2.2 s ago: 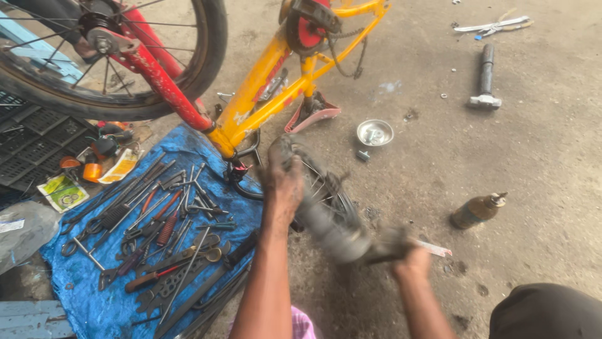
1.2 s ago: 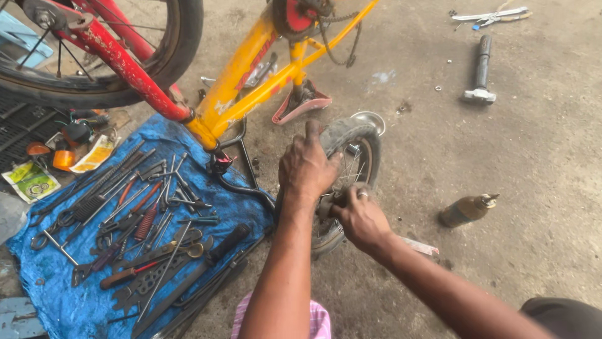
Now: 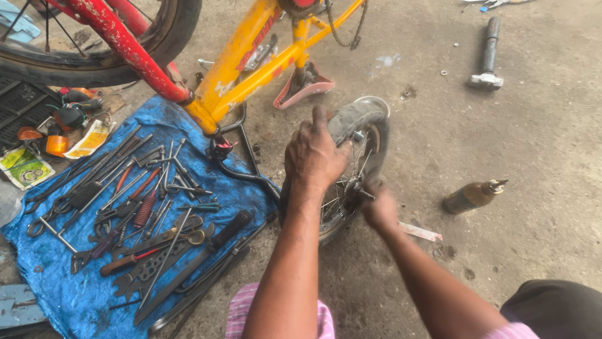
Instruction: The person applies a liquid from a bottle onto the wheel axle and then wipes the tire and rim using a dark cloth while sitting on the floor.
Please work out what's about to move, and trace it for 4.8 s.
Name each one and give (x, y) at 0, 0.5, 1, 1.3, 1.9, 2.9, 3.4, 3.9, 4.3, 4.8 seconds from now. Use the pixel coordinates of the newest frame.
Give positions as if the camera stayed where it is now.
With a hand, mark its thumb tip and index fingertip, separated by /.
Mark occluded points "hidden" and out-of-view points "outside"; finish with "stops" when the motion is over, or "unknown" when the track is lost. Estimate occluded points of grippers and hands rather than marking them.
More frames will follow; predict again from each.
small spoked bicycle wheel: (339, 174) (331, 173) (328, 176) (326, 178) (337, 177) (331, 177) (331, 178) (333, 181) (341, 184) (339, 195)
dark cloth rag: (369, 191) (381, 196) (335, 239) (382, 193) (345, 219) (360, 203) (337, 221) (355, 204) (323, 244) (513, 202)
left hand: (350, 145)/(325, 111) (341, 140)/(317, 111) (327, 139)/(302, 113) (326, 142)/(302, 118) (346, 148)/(319, 114) (336, 144)/(311, 118) (336, 151)/(312, 124) (336, 148)/(309, 125) (347, 152)/(317, 124) (330, 168)/(312, 149)
right hand: (369, 190)/(369, 188) (384, 195)/(381, 190) (343, 240)/(336, 229) (380, 205)/(378, 196) (347, 224)/(344, 207) (358, 199)/(354, 191) (336, 230)/(331, 217) (356, 210)/(354, 204) (315, 243)/(307, 244) (525, 197)/(528, 185)

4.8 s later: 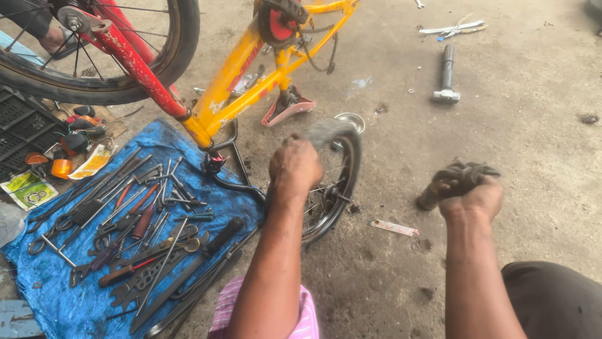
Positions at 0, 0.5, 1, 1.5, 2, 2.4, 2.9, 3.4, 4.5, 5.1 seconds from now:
small spoked bicycle wheel: (318, 184) (323, 175) (311, 158) (316, 146) (310, 147) (317, 176) stops
dark cloth rag: (459, 179) (394, 185) (371, 241) (376, 242) (389, 212) (385, 201) (379, 189) (341, 189) (368, 177) (357, 164)
left hand: (309, 160)/(293, 146) (325, 153)/(300, 144) (279, 173)/(275, 186) (300, 165)/(296, 175) (293, 145)/(273, 137) (313, 149)/(301, 119) (326, 153)/(324, 128) (322, 155)/(324, 125) (322, 152)/(322, 123) (345, 155)/(353, 130)
right hand: (467, 174)/(468, 164) (400, 188)/(391, 182) (384, 226)/(380, 229) (390, 227)/(384, 231) (410, 199)/(405, 200) (387, 196)/(388, 189) (390, 189)/(383, 183) (332, 194)/(338, 185) (393, 167)/(380, 160) (376, 150)/(366, 143)

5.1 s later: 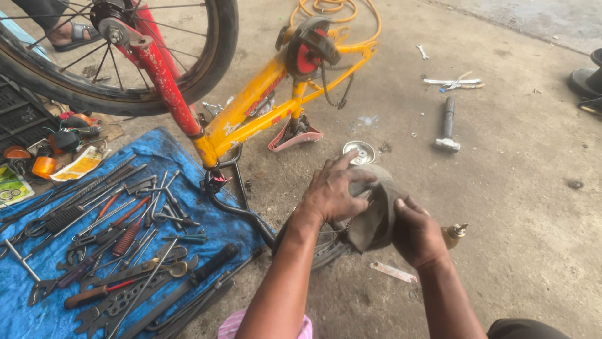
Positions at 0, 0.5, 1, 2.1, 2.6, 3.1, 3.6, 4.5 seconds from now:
small spoked bicycle wheel: (333, 218) (336, 218) (336, 218) (330, 214) (327, 234) (326, 223) (323, 219) (329, 224)
dark cloth rag: (374, 215) (379, 219) (374, 205) (392, 281) (362, 250) (348, 247) (339, 255) (339, 251)
left hand: (365, 205)/(374, 179) (364, 193)/(363, 191) (369, 193)/(364, 190) (333, 194)/(341, 162) (330, 224)/(338, 188) (329, 219)/(338, 184) (329, 215)/(335, 182) (335, 214)/(341, 182)
right hand: (395, 203)/(384, 193) (380, 212)/(387, 203) (377, 220)/(377, 218) (402, 228)/(391, 230) (357, 256)/(365, 259) (350, 263)/(335, 255) (338, 247)/(339, 253) (341, 256)/(336, 243)

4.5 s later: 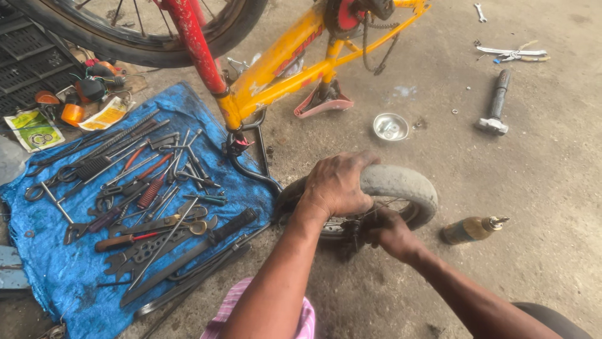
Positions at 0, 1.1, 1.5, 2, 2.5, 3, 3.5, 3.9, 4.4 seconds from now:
small spoked bicycle wheel: (357, 204) (343, 197) (333, 193) (335, 188) (334, 192) (344, 196) (338, 204) (334, 198) (334, 199)
dark cloth rag: (362, 231) (397, 216) (362, 209) (348, 216) (350, 216) (353, 214) (371, 240) (372, 221) (347, 220)
left hand: (365, 195)/(376, 160) (378, 180)/(363, 145) (353, 182)/(337, 149) (353, 181)/(339, 148) (354, 180)/(339, 144) (343, 192)/(326, 143) (376, 191)/(356, 154) (362, 178)/(331, 145) (372, 179)/(342, 146)
right hand: (364, 236)/(360, 222) (403, 209)/(392, 201) (357, 226)/(359, 198) (338, 222)/(332, 218) (346, 215)/(341, 222) (344, 214)/(348, 208) (369, 243)/(362, 232) (370, 233)/(369, 211) (341, 222)/(332, 216)

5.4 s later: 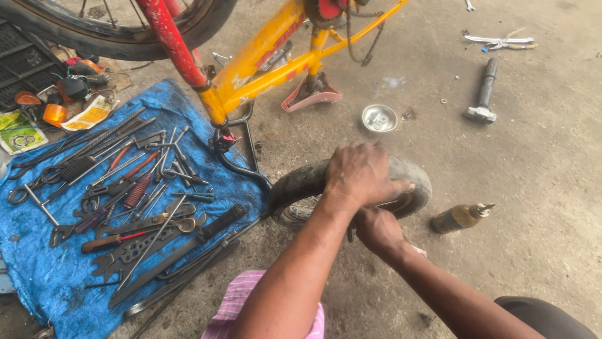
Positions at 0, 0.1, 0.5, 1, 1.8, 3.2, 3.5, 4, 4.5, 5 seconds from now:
small spoked bicycle wheel: (350, 191) (351, 192) (349, 191) (378, 182) (332, 197) (346, 198) (347, 197) (347, 201) stops
dark cloth rag: (359, 221) (358, 222) (366, 211) (376, 198) (368, 214) (363, 222) (364, 218) (368, 223) (369, 234) (389, 231)
left hand: (410, 187)/(379, 163) (410, 186)/(378, 164) (411, 185)/(382, 166) (330, 198)/(325, 150) (361, 176)/(350, 139) (391, 180)/(371, 147) (394, 177)/(374, 148) (394, 173)/(371, 151) (397, 176)/(383, 148) (392, 175)/(370, 144)
right hand: (360, 220)/(354, 222) (356, 213)/(355, 216) (352, 215)/(344, 213) (368, 206)/(369, 204) (362, 218)/(360, 196) (362, 217)/(357, 226) (358, 219)/(353, 212) (350, 235)/(359, 219) (380, 227)/(370, 218) (393, 223)/(390, 214)

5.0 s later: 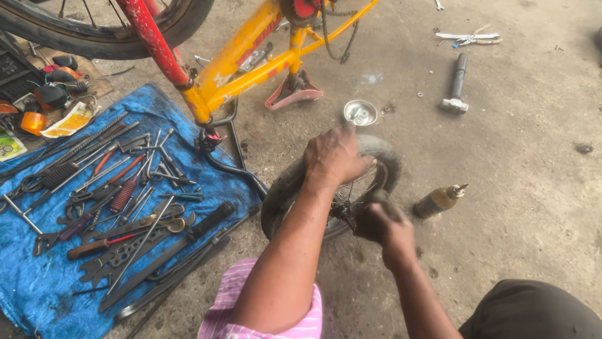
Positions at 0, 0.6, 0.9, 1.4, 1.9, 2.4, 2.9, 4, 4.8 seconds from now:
small spoked bicycle wheel: (333, 191) (323, 191) (330, 193) (337, 185) (349, 176) (346, 173) (351, 177) (334, 179) (330, 177)
dark cloth rag: (373, 217) (366, 261) (360, 260) (375, 212) (368, 198) (361, 198) (370, 206) (371, 231) (393, 201)
left hand: (372, 161)/(350, 133) (337, 161)/(326, 133) (339, 179)/(344, 148) (348, 174)/(342, 133) (386, 166)/(375, 127) (383, 160)/(372, 129) (392, 168)/(380, 136) (347, 148)/(323, 118) (345, 146)/(322, 119)
right hand: (377, 208)/(373, 200) (372, 246)/(362, 244) (364, 238)/(351, 244) (392, 198)/(380, 190) (362, 187)/(360, 189) (353, 197)/(348, 191) (358, 200)/(355, 198) (378, 225)/(385, 219) (410, 202)/(396, 200)

